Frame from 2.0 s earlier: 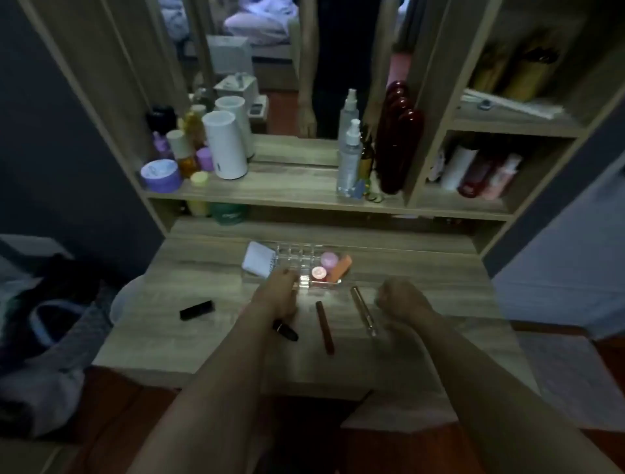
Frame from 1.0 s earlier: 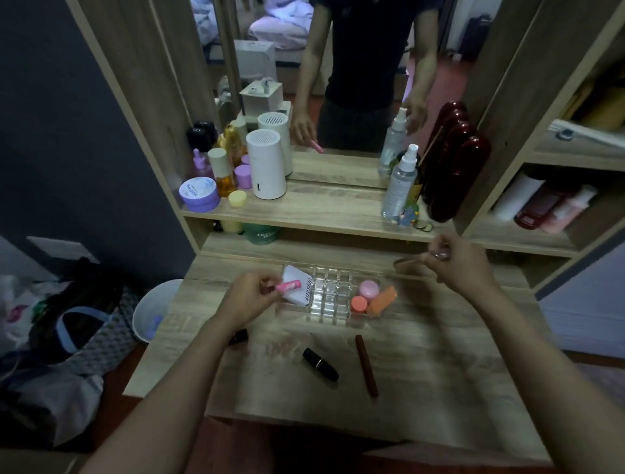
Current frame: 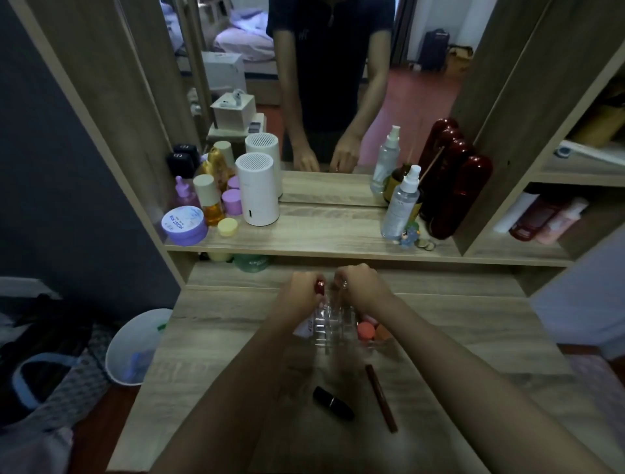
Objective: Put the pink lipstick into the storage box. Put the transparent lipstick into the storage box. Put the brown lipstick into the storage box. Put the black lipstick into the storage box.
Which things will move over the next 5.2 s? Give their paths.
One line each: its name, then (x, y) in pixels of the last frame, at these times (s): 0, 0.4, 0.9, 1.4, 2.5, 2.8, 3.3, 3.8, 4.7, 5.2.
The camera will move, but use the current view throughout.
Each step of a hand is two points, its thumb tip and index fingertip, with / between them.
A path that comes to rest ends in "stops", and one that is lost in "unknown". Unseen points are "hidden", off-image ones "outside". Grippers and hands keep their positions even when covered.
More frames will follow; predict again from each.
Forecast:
slim brown lipstick: (381, 398) (381, 398) (381, 395) (377, 395) (354, 294) (350, 298) (356, 305) (356, 305) hidden hidden
black lipstick with silver trim: (232, 390) (232, 390) (232, 390) (232, 390) (232, 390) (232, 390) (230, 389) (234, 384) (318, 309) (321, 309)
black bullet-shaped lipstick: (333, 404) (333, 404) (333, 404) (333, 404) (333, 404) (333, 404) (333, 404) (332, 402) (354, 304) (337, 311)
left hand: (319, 296)/(326, 288) (319, 301)/(325, 294) (309, 290)/(306, 276) (256, 322)/(256, 318) (278, 350)/(278, 339) (256, 352)/(264, 348) (231, 393)/(234, 375) (224, 392)/(225, 388) (314, 315)/(315, 302) (321, 320)/(322, 307)
right hand: (343, 291)/(338, 286) (339, 295)/(335, 277) (375, 386)/(371, 365) (377, 410)/(382, 378) (364, 295)/(352, 293) (362, 298)/(348, 294) (368, 302)/(365, 283) (338, 405)/(344, 395) (360, 305)/(355, 299) (344, 310)/(339, 310)

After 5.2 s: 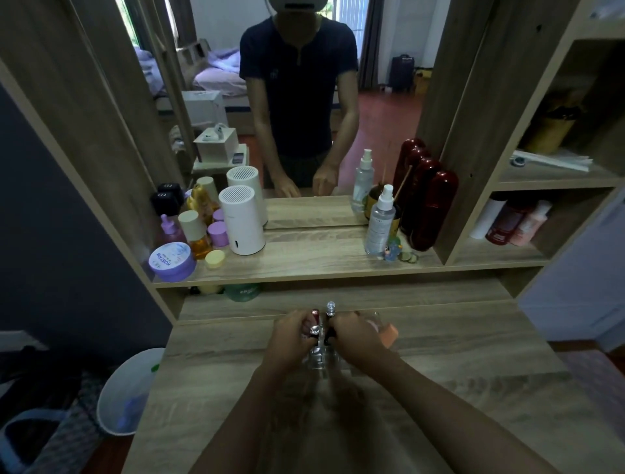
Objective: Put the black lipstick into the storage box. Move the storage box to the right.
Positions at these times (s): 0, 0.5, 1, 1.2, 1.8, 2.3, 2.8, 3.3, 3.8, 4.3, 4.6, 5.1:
pink lipstick: (315, 316) (315, 316) (315, 316) (315, 316) (315, 316) (315, 316) (315, 316) (315, 316) (315, 316) (315, 316) (315, 316) (333, 319)
transparent lipstick with silver cap: (330, 313) (330, 313) (330, 313) (330, 313) (330, 313) (330, 313) (330, 313) (330, 313) (330, 313) (330, 313) (330, 313) (350, 311)
slim brown lipstick: hidden hidden (344, 323) (343, 321) (346, 312) (344, 313) (343, 313) (343, 313) (343, 313) (343, 313) (343, 313) (369, 313)
black lipstick with silver trim: (313, 332) (317, 334) (314, 335) (316, 334) (315, 335) (316, 335) (316, 335) (316, 335) (315, 338) (315, 338) (315, 338) (336, 336)
black bullet-shaped lipstick: (330, 332) (330, 329) (329, 332) (329, 332) (329, 332) (329, 332) (329, 332) (329, 332) (328, 333) (328, 333) (328, 333) (351, 331)
clear plastic storage box: (325, 351) (325, 351) (325, 351) (325, 351) (325, 351) (325, 351) (325, 351) (325, 351) (325, 351) (329, 345) (329, 345) (351, 343)
left hand: (315, 343)/(314, 330) (314, 341)/(317, 330) (315, 341)/(316, 329) (312, 338)/(312, 327) (310, 333)/(307, 331) (313, 333)/(310, 329) (311, 337)/(311, 330) (309, 338)/(311, 331) (267, 324)/(270, 320) (269, 360)/(277, 362) (274, 360)/(277, 352) (295, 358)/(301, 351)
right hand: (337, 330)/(332, 331) (333, 330)/(332, 330) (352, 317)/(351, 304) (352, 316)/(346, 312) (341, 309)/(340, 305) (345, 310)/(342, 300) (330, 328)/(333, 324) (329, 323)/(328, 325) (370, 305)/(374, 313) (391, 361)/(380, 362) (389, 358)/(378, 359) (409, 356)/(400, 357)

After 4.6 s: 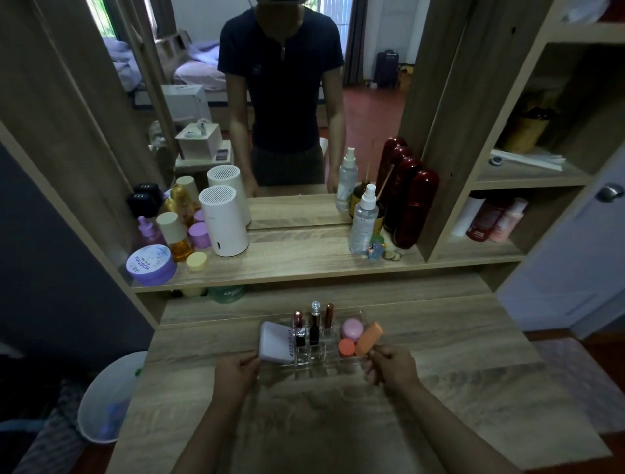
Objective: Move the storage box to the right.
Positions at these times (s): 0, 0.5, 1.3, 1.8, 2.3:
pink lipstick: (298, 321) (321, 317) (413, 310) (441, 305) (440, 305)
transparent lipstick with silver cap: (315, 312) (338, 309) (426, 303) (452, 300) (449, 299)
slim brown lipstick: (329, 318) (354, 313) (443, 306) (467, 303) (463, 304)
black lipstick with silver trim: (300, 338) (322, 335) (412, 327) (442, 322) (444, 322)
black bullet-shaped lipstick: (313, 333) (336, 330) (425, 322) (455, 317) (457, 317)
clear plastic storage box: (314, 345) (336, 342) (427, 334) (455, 330) (457, 332)
left hand: (259, 362)/(262, 353) (281, 359)/(287, 352) (373, 351)/(377, 344) (404, 346)/(414, 340) (404, 350)/(402, 363)
right hand: (374, 356)/(364, 357) (394, 353)/(385, 354) (484, 347)/(477, 352) (509, 340)/(505, 347) (532, 348)/(524, 353)

